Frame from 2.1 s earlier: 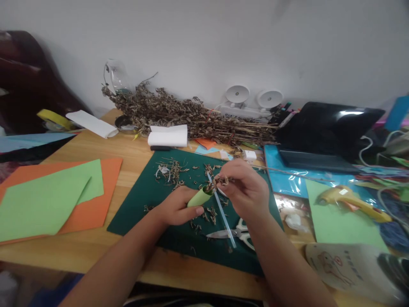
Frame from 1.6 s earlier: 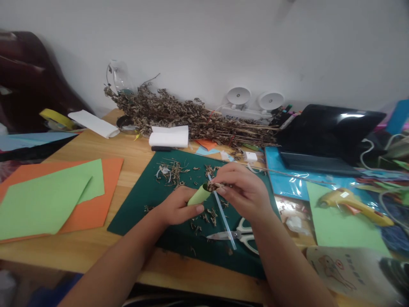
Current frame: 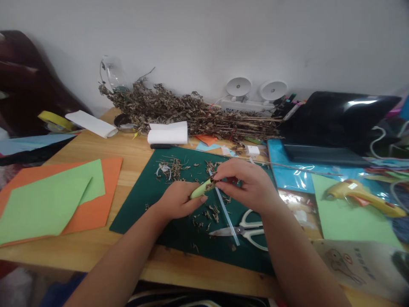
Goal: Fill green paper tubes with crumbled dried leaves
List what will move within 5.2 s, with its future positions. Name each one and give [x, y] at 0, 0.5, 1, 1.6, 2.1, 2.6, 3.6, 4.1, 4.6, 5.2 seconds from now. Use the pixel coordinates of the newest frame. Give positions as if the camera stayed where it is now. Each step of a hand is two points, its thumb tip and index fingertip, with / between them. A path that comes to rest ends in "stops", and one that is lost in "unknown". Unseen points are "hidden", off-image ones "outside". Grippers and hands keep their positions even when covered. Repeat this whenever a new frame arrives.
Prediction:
green paper tube: [199, 190] [198, 187] [198, 186] [197, 185] [197, 185] [198, 187] [172, 172] [135, 157] [141, 157] [152, 156]
pinch of crumbled dried leaves: hidden hidden hidden hidden hidden hidden hidden hidden [182, 187] [195, 198]
left hand: [205, 197]/[194, 201] [204, 193]/[193, 197] [203, 193]/[194, 197] [203, 192]/[192, 197] [203, 191]/[193, 196] [203, 194]/[192, 198] [184, 178]/[184, 186] [147, 157]/[155, 164] [152, 159]/[158, 166] [161, 162]/[164, 171]
right hand: [217, 183]/[214, 182] [214, 179]/[215, 180] [213, 184]/[211, 179] [206, 193]/[207, 173] [215, 178]/[212, 177] [215, 179]/[215, 179] [193, 214]/[192, 182] [173, 197]/[181, 166] [185, 190]/[185, 185] [197, 197]/[197, 198]

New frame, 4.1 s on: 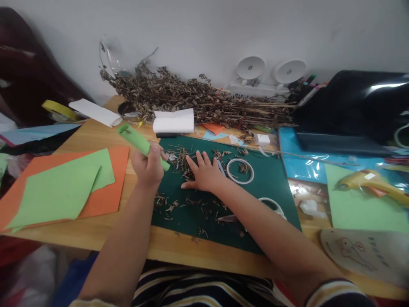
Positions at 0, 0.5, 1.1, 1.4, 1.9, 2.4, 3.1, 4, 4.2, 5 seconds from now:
green paper tube: [142, 145] [149, 145] [160, 144] [198, 167] [209, 185] [207, 184] [208, 171] stops
pinch of crumbled dried leaves: hidden [189, 176] [203, 187] [235, 147] [236, 161] [231, 170] [229, 155] [227, 161] [226, 161] [223, 162]
left hand: [155, 145]/[163, 153] [161, 147]/[166, 154] [170, 150]/[172, 159] [202, 174]/[195, 181] [218, 194]/[207, 197] [217, 192]/[205, 195] [214, 177]/[201, 182] stops
right hand: [181, 186]/[188, 156] [193, 179]/[192, 174] [205, 186]/[205, 187] [225, 155]/[226, 156] [232, 165]/[236, 162] [227, 175]/[225, 175] [229, 161]/[230, 147] [233, 163]/[226, 161] [234, 162]/[230, 157] [239, 159]/[234, 157]

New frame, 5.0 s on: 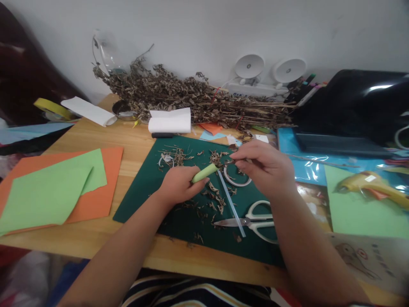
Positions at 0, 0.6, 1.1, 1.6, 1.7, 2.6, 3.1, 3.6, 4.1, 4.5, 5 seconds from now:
left hand: [207, 179]/[193, 184] [208, 181]/[195, 185] [205, 179]/[194, 184] [200, 179]/[192, 183] stops
right hand: [235, 161]/[230, 159] [223, 169]/[226, 169] [225, 168]/[216, 166] [224, 165]/[220, 165] [223, 166]/[221, 166] [223, 174]/[221, 163] [224, 171]/[219, 171] [221, 169]/[221, 171] [225, 181]/[218, 175] stops

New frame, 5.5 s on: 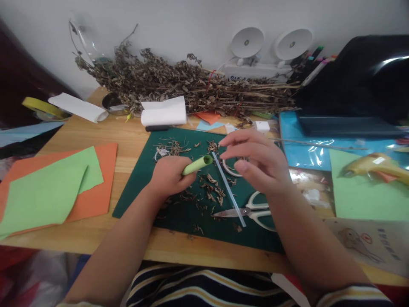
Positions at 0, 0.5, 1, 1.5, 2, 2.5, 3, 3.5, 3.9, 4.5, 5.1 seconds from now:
green paper tube: [195, 165] [186, 168] [187, 175] [195, 174] [195, 174] [195, 172] [196, 173] [196, 173] [195, 170] [161, 156] [181, 162]
pinch of crumbled dried leaves: [210, 183] [207, 182] [203, 179] [215, 166] [210, 167] [210, 166] [212, 167] [211, 170] hidden hidden hidden
left hand: [195, 169]/[186, 175] [193, 168]/[192, 165] [193, 170]/[194, 166] [203, 179]/[198, 173] [202, 179]/[195, 176] [201, 179]/[194, 175] [202, 178]/[194, 176] [202, 179]/[192, 177] [200, 177]/[192, 178] [158, 142]/[163, 151] [178, 148]/[183, 157]
right hand: [231, 160]/[220, 159] [209, 193]/[211, 180] [212, 180]/[209, 184] [213, 172]/[213, 171] [216, 169]/[209, 169] [216, 174]/[213, 172] [214, 170]/[215, 171] [214, 175]/[212, 174] [229, 174]/[221, 170] [188, 192]/[181, 173] [191, 182]/[178, 177]

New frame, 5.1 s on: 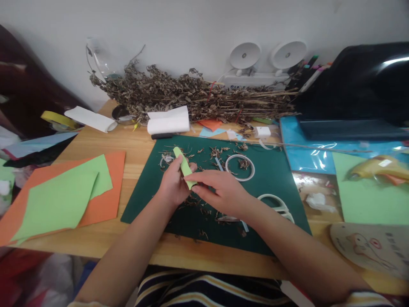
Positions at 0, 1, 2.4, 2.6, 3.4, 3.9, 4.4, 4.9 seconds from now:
green paper tube: [185, 168] [203, 174] [197, 162] [170, 147] [161, 171] [173, 171] [184, 169] [199, 160]
pinch of crumbled dried leaves: hidden hidden hidden hidden hidden [214, 186] [206, 181] [232, 163]
left hand: [183, 155]/[187, 163] [207, 169]/[213, 167] [170, 150]/[165, 151] [150, 144]/[151, 146] [160, 145]/[161, 154] [160, 147]/[160, 155] [163, 151]/[168, 156] [178, 154]/[176, 155]
right hand: [195, 187]/[183, 182] [208, 163]/[207, 158] [200, 174]/[202, 157] [204, 179]/[202, 165] [220, 205]/[217, 207] [214, 173]/[220, 174] [209, 181]/[209, 185] [231, 159]/[234, 157]

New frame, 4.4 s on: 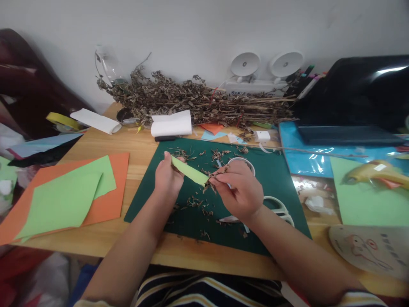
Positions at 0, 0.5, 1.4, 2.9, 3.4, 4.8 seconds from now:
green paper tube: [187, 171] [202, 162] [197, 160] [193, 157] stops
pinch of crumbled dried leaves: [210, 181] [235, 164] [226, 163] [222, 158] [224, 163] hidden
left hand: [167, 152]/[172, 157] [182, 156]/[180, 156] [176, 155]/[175, 155] [173, 152]/[171, 153] stops
right hand: [213, 181]/[213, 185] [234, 161]/[237, 158] [228, 165]/[227, 163] [224, 163]/[222, 162] [226, 163]/[223, 168] [218, 173]/[214, 169]

